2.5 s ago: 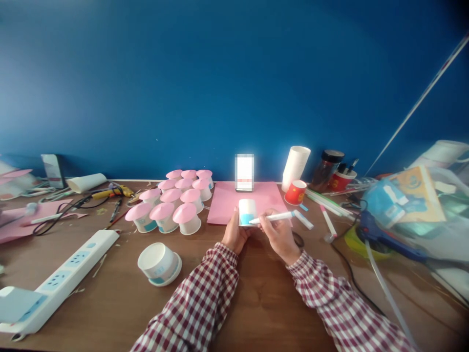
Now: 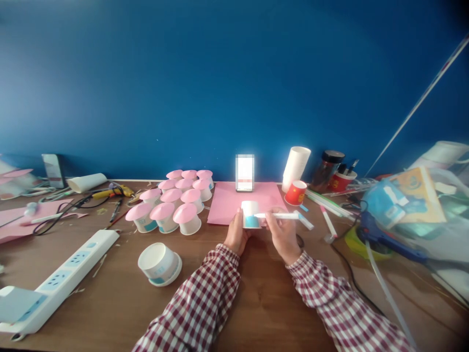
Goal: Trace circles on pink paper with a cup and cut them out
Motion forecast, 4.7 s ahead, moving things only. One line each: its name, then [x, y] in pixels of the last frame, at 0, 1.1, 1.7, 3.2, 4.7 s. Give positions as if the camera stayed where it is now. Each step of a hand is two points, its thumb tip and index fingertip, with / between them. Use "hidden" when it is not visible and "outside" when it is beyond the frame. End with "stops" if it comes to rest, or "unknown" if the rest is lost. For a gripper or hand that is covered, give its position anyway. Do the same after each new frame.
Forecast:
right hand: [266, 212]/[265, 219] [261, 218]/[260, 221] [262, 219]/[261, 221] [260, 220]/[261, 224] [275, 208]/[272, 212]

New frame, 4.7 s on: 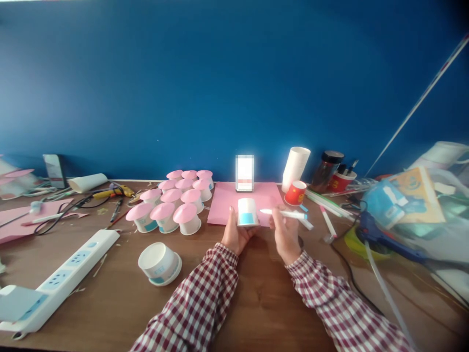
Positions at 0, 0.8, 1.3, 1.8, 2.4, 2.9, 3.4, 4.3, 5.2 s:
white marker with blue end: [284, 213] [275, 226] [277, 226] [280, 224] [269, 228] [277, 218] [284, 208] [279, 214] [279, 214]
right hand: [275, 208]/[271, 212] [266, 216]/[265, 214] [268, 214]/[267, 214] [269, 213]/[270, 213] [256, 219]/[259, 216] [267, 214]/[270, 206] [273, 208]/[270, 213] [270, 212]/[266, 213] [269, 212]/[264, 207]

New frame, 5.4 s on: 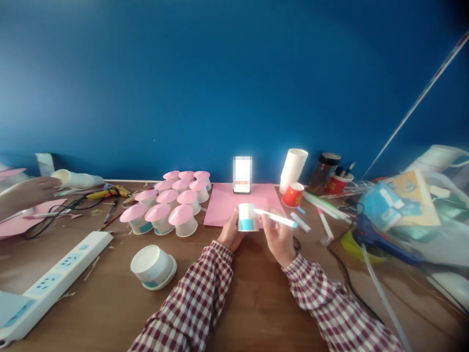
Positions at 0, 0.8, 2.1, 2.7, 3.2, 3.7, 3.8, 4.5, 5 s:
right hand: [264, 216]/[260, 212] [265, 214]/[260, 215] [264, 214]/[261, 215] [264, 215]/[261, 214] [263, 216]/[260, 220] [266, 215]/[262, 216] [265, 214]/[262, 216] [267, 213]/[263, 218] [268, 212]/[265, 221]

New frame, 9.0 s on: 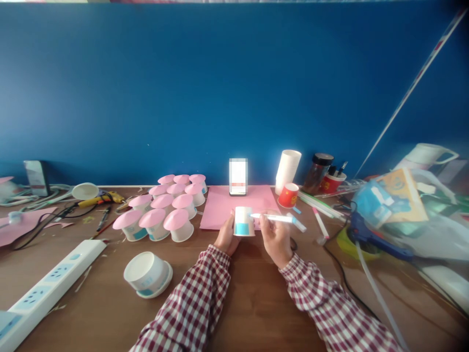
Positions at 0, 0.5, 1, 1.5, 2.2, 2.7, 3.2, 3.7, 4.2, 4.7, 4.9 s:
white paper cup with blue drawing: [243, 221] [242, 221] [242, 221] [242, 221] [238, 215] [241, 212] [246, 215] stops
left hand: [234, 209]/[249, 212] [233, 208]/[248, 212] [233, 209]/[248, 212] [232, 208]/[248, 211] [226, 206]/[243, 208] [233, 210]/[242, 208] [243, 211]/[249, 211] [246, 212]/[251, 214] stops
right hand: [263, 215]/[258, 221] [261, 216]/[257, 223] [260, 217]/[257, 223] [263, 216]/[260, 220] [265, 215]/[260, 210] [265, 215]/[260, 211] [264, 214]/[260, 210] [261, 216]/[257, 211] stops

